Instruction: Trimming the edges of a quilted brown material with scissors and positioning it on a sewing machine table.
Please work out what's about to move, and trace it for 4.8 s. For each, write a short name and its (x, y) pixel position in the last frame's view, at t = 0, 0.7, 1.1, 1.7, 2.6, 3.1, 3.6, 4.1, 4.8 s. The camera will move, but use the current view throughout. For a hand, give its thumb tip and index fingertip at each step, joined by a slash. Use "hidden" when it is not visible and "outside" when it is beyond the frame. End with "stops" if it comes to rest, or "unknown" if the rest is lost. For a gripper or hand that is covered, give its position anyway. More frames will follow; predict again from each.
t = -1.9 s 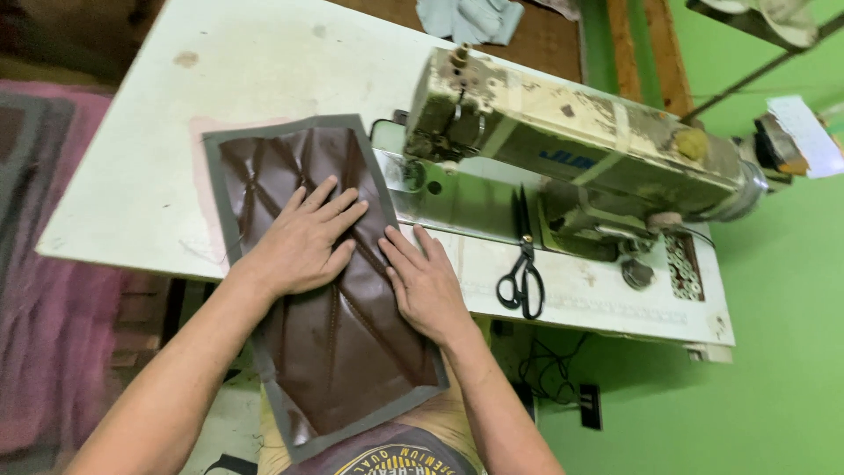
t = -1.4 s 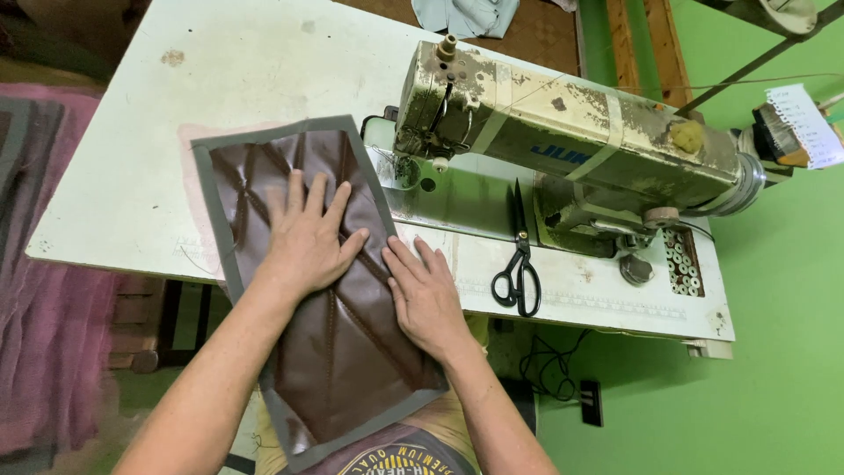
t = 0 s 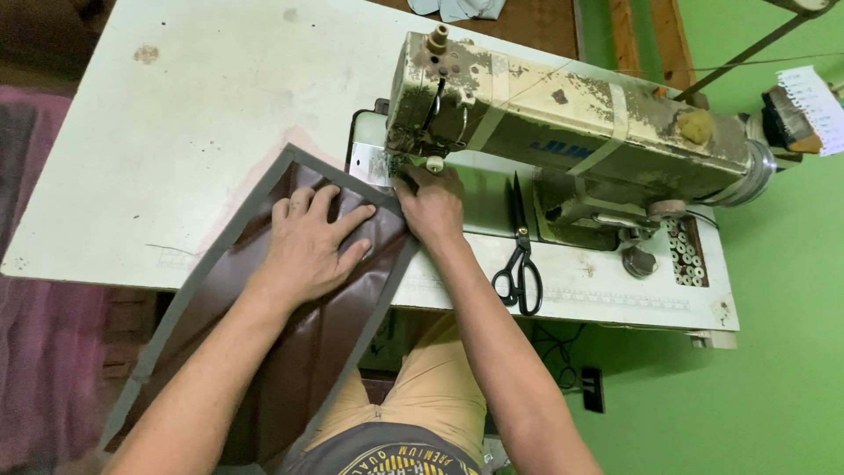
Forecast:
brown quilted panel with gray border: (268, 310) (275, 303) (281, 285) (281, 275) (277, 267) (281, 240) (279, 221) (283, 202) (288, 197)
left hand: (367, 244)/(366, 213) (366, 225)/(369, 197) (375, 206)/(380, 179) (380, 194)/(383, 168) (384, 244)/(365, 171) (388, 217)/(370, 144) (389, 201)/(372, 130) (376, 182)/(373, 128) (374, 243)/(345, 164)
right hand: (379, 163)/(403, 180) (426, 160)/(442, 166) (399, 207)/(391, 188) (409, 197)/(420, 218) (411, 193)/(409, 171) (417, 168)/(422, 172) (427, 157)/(436, 176) (431, 177)/(449, 182) (428, 156)/(430, 164)

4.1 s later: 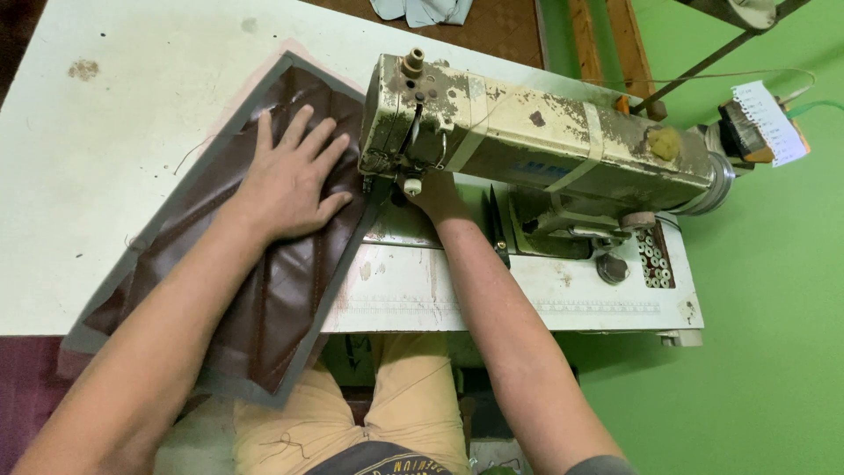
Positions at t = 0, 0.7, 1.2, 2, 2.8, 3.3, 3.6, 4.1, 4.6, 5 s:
brown quilted panel with gray border: (251, 222) (256, 219) (260, 206) (256, 193) (300, 248) (301, 245) (300, 248) (298, 245) (298, 241) (301, 219)
left hand: (351, 200)/(345, 143) (352, 265)/(317, 183) (360, 252)/(322, 170) (358, 235)/(335, 160) (347, 217)/(356, 194) (348, 216)/(357, 187) (347, 219)/(357, 188) (346, 217)/(356, 186) (348, 214)/(358, 184) (346, 202)/(355, 161)
right hand: (406, 188)/(424, 192) (403, 170)/(406, 178) (399, 162)/(408, 167) (418, 173)/(421, 187) (373, 248)/(368, 218) (375, 248)/(373, 217) (371, 232)/(372, 203) (371, 229)/(368, 200) (373, 226)/(371, 198) (374, 218)/(384, 225)

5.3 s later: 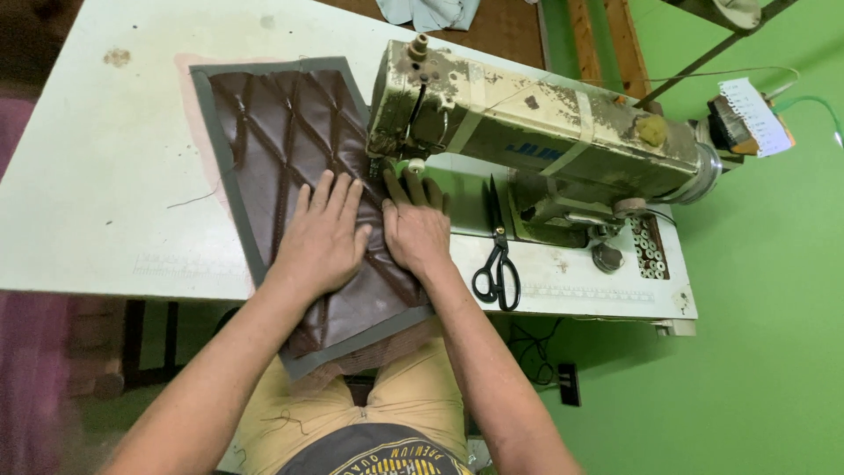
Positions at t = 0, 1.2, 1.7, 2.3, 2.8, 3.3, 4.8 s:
brown quilted panel with gray border: (310, 206) (316, 154) (318, 145) (321, 121) (319, 103) (324, 85) (296, 311)
left hand: (368, 231)/(358, 188) (381, 240)/(350, 168) (372, 256)/(343, 181) (371, 233)/(344, 157) (371, 217)/(343, 141) (365, 193)/(348, 117) (331, 221)/(328, 183)
right hand: (386, 204)/(394, 222) (399, 173)/(417, 172) (398, 211)/(406, 219) (404, 183)/(409, 175) (407, 174)/(415, 173) (419, 179)/(426, 186) (401, 213)/(413, 224)

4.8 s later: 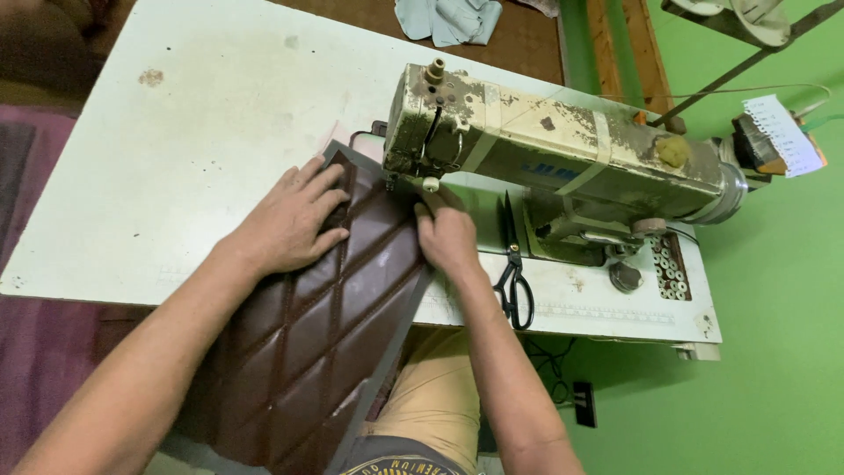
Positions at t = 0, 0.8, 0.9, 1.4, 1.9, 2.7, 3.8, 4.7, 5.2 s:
brown quilted panel with gray border: (310, 323) (310, 319) (310, 318) (298, 293) (302, 268) (304, 239) (305, 228) stops
left hand: (347, 236)/(344, 198) (382, 234)/(371, 192) (381, 235)/(371, 193) (378, 216)/(373, 173) (376, 195)/(373, 152) (379, 162)/(372, 124) (379, 284)/(346, 211) stops
right hand: (415, 227)/(427, 239) (405, 207)/(396, 190) (405, 203)/(398, 190) (414, 196)/(412, 183) (419, 179)/(427, 192) (421, 191)/(439, 203) (519, 243)/(532, 224) (596, 279)/(607, 269) (397, 221)/(384, 202)

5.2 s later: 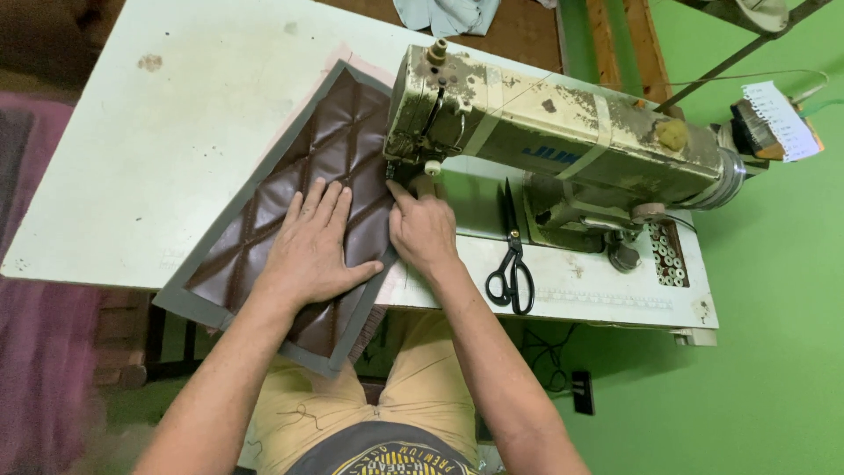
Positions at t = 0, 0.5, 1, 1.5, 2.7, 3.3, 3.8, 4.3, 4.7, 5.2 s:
brown quilted panel with gray border: (309, 215) (307, 213) (307, 212) (312, 180) (317, 145) (320, 137) (310, 147) (271, 157) (211, 181) (197, 191)
left hand: (378, 272)/(347, 195) (376, 274)/(358, 199) (370, 260)/(366, 205) (373, 227)/(366, 171) (376, 186)/(369, 132) (377, 173)/(377, 138) (384, 178)/(365, 137) (351, 182)/(328, 143) (299, 199)/(271, 158) (291, 211)/(260, 166)
right hand: (399, 207)/(386, 188) (409, 261)/(392, 242) (416, 233)/(403, 206) (417, 214)/(424, 234) (416, 165)/(425, 179) (649, 206)/(633, 211) (740, 156)/(735, 175) (736, 184)/(719, 200) (709, 130)/(725, 152) (738, 153)/(735, 174)

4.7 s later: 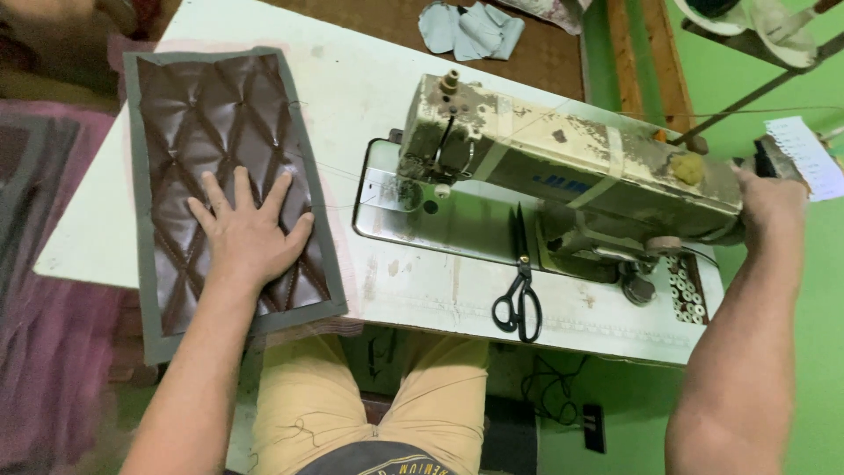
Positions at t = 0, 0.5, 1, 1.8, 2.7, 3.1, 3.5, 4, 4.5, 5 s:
brown quilted panel with gray border: (227, 195) (213, 204) (209, 232) (218, 229) (218, 233) (216, 232) (203, 230) (181, 193) (195, 169) (195, 174)
black tailor scissors: (524, 272) (524, 272) (521, 274) (506, 289) (330, 219) (334, 217) (420, 269) (519, 258) (522, 266) (522, 266)
left hand: (309, 216)/(286, 175) (300, 227)/(275, 182) (279, 229)/(272, 218) (284, 163)/(278, 167) (286, 168)/(289, 165) (289, 168)/(292, 165) (312, 193)/(289, 139) (268, 235)/(240, 150) (276, 197)/(263, 139) (381, 281)/(390, 246)
right hand: (728, 163)/(745, 186) (758, 188)/(755, 210) (524, 321)/(539, 312) (523, 347)/(516, 332) (358, 269)/(370, 245) (364, 267)/(371, 250) (436, 317)/(445, 293) (502, 292)/(518, 273) (352, 223)/(345, 219) (439, 257)/(442, 245)

